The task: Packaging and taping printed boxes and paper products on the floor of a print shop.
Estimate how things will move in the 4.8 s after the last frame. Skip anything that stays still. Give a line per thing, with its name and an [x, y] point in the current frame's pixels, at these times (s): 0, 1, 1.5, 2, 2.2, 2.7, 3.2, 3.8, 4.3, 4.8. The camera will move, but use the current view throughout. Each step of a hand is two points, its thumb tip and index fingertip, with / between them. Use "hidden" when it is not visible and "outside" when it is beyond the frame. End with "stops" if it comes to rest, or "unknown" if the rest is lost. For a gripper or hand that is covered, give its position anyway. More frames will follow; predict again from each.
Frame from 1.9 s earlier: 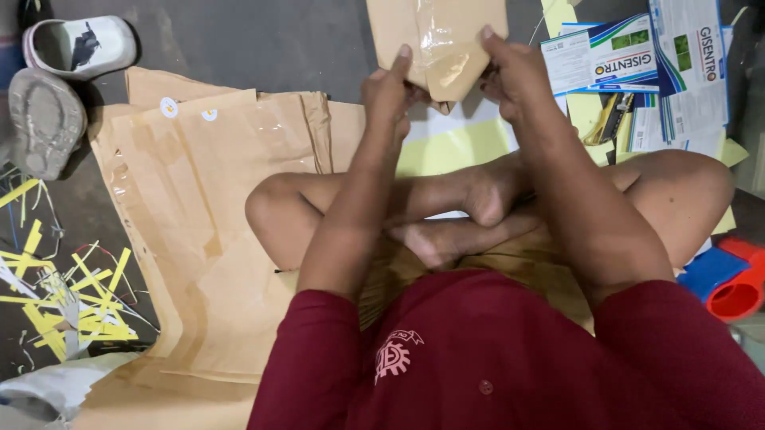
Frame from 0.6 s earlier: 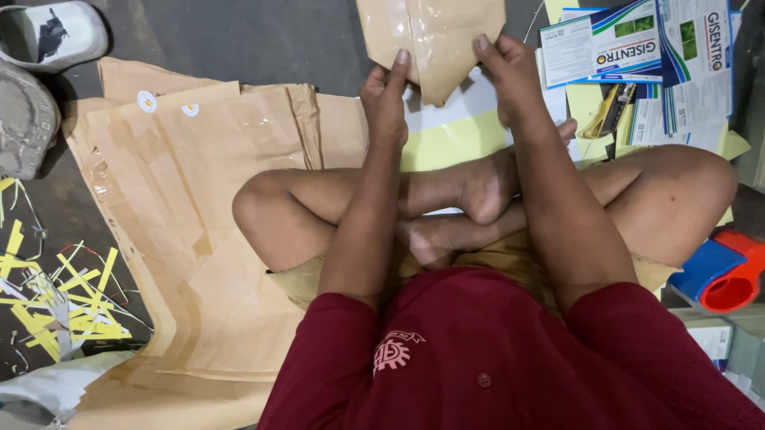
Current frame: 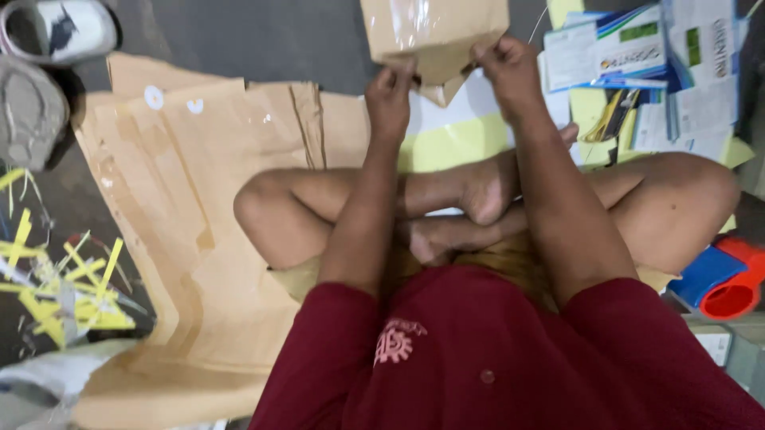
brown paper-wrapped package: [435, 29] [452, 32] [447, 33] [448, 27] [445, 27] outside [434, 34] stops
red and blue tape dispenser: [722, 279] [722, 279] [722, 279] [722, 279] [722, 279] [722, 279] [714, 281] [542, 191] [424, 121] [419, 104]
right hand: [475, 58]/[475, 62] [474, 66]/[482, 62] [452, 75]/[446, 83] [448, 64]/[438, 66] [449, 70]/[435, 67] [629, 147]/[632, 120] [674, 283]/[731, 283] [563, 201]/[560, 161] [429, 114]/[418, 108] [424, 98]/[412, 93]

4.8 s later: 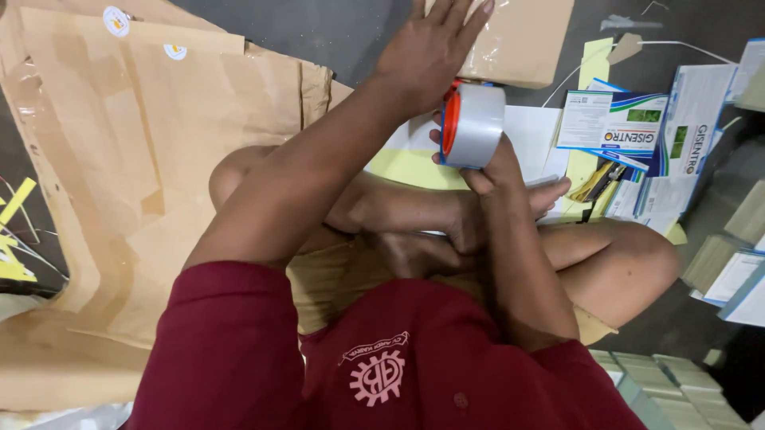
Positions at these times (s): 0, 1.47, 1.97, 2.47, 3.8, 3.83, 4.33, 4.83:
red and blue tape dispenser: [471, 123] [531, 249] [494, 227] [515, 190] [614, 124] [611, 120] [621, 99] [590, 88]
right hand: [470, 114]/[453, 102] [568, 252]/[538, 184] [491, 251]/[501, 179] [495, 224]/[486, 154] [568, 163]/[569, 112] [574, 160]/[579, 111] [582, 130]/[593, 78] [562, 116]/[588, 60]

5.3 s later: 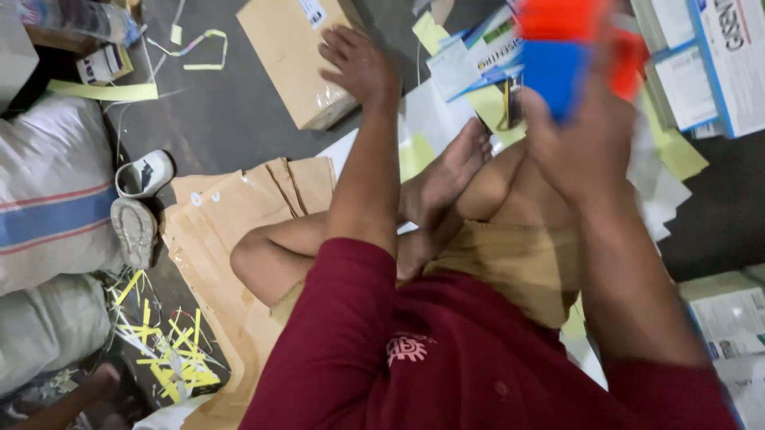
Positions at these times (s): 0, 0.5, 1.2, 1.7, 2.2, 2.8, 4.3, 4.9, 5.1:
brown paper-wrapped package: [301, 50] [301, 50] [305, 36] [308, 36] [317, 53] stops
red and blue tape dispenser: [574, 50] [728, 222] [712, 170] stops
Gisentro sticker label: outside outside [534, 4] outside [344, 23] [331, 39] [316, 68] [307, 71] [311, 76]
yellow backing sheet: hidden hidden hidden hidden [374, 33] [313, 43] [343, 72] [335, 73] [341, 78]
left hand: [370, 50]/[332, 25] [408, 62]/[382, 58] [278, 22]/outside [290, 63]/[252, 70] [363, 127]/[367, 126] [347, 126]/[350, 128] [357, 122]/[354, 118] [359, 122]/[357, 124] [360, 125]/[356, 126]
right hand: [523, 102]/[615, 25] [715, 232]/[732, 234] [527, 57]/[541, 43] [548, 29]/[572, 21] [392, 73]/[390, 61] [362, 123]/[359, 98] [362, 115]/[365, 96] stops

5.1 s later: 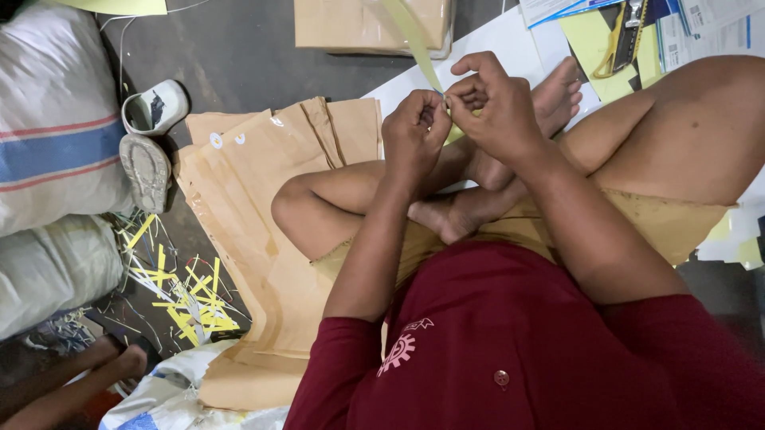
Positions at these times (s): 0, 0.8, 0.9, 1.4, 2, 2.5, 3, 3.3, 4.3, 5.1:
Gisentro sticker label: [414, 42] [355, 120] [316, 97] [436, 90] [441, 83] [381, 105] [409, 40] [335, 41] [389, 24] [393, 29]
yellow backing sheet: [414, 42] [725, 14] [681, 2] outside stops
left hand: [443, 105]/[438, 105] [326, 164]/[327, 163] [357, 159]/[353, 156] [335, 126]/[305, 109] [349, 107]/[347, 103] [365, 107]/[325, 69] [328, 82]/[335, 80] [273, 70]/[280, 74] [308, 32]/[310, 38] [315, 41]/[314, 45]
right hand: [448, 99]/[458, 68] [723, 59]/[741, 18] [667, 72]/[688, 10] [476, 81]/[474, 67] [517, 56]/[512, 46] [428, 101]/[415, 89] [483, 27]/[479, 28] [469, 53]/[475, 52] [462, 11]/[469, 13] [468, 8]/outside

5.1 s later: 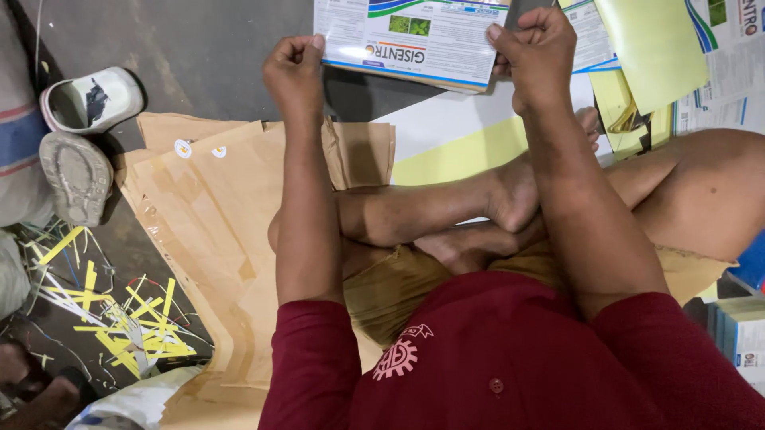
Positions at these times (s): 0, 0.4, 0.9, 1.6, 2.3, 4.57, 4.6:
brown paper-wrapped package: [412, 30] [412, 30] [412, 30] outside outside hidden hidden
Gisentro sticker label: [409, 38] [409, 42] [408, 36] [375, 15] outside hidden hidden
left hand: [318, 39]/[316, 42] [321, 40]/[317, 46] [339, 28]/[295, 9] [325, 64]/[321, 73] outside [350, 242]/[322, 237] [355, 242]/[323, 238]
right hand: [493, 28]/[521, 19] [492, 30]/[524, 20] [469, 36]/outside outside outside unknown

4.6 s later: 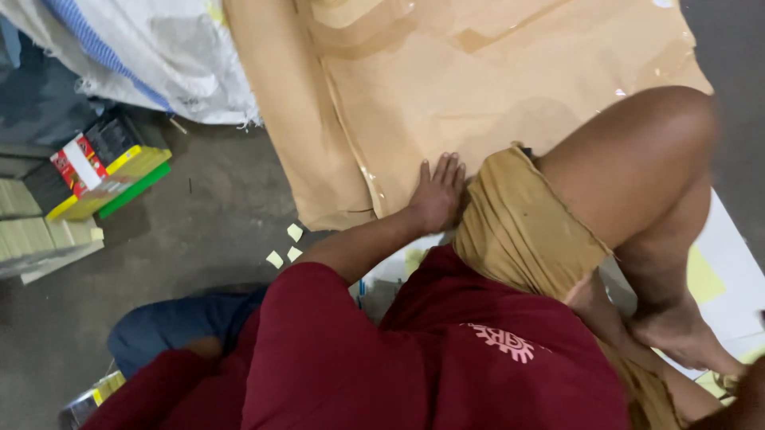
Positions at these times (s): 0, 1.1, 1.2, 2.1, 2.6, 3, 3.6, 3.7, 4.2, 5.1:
glossy brown wrapping paper sheet: [490, 90] hidden hidden [747, 277] [732, 292] [737, 302] outside stops
right hand: [744, 299]/[725, 298] [651, 205]/[722, 161] [648, 194]/outside [758, 418]/outside [746, 407]/outside [708, 360]/[755, 373] outside outside outside outside

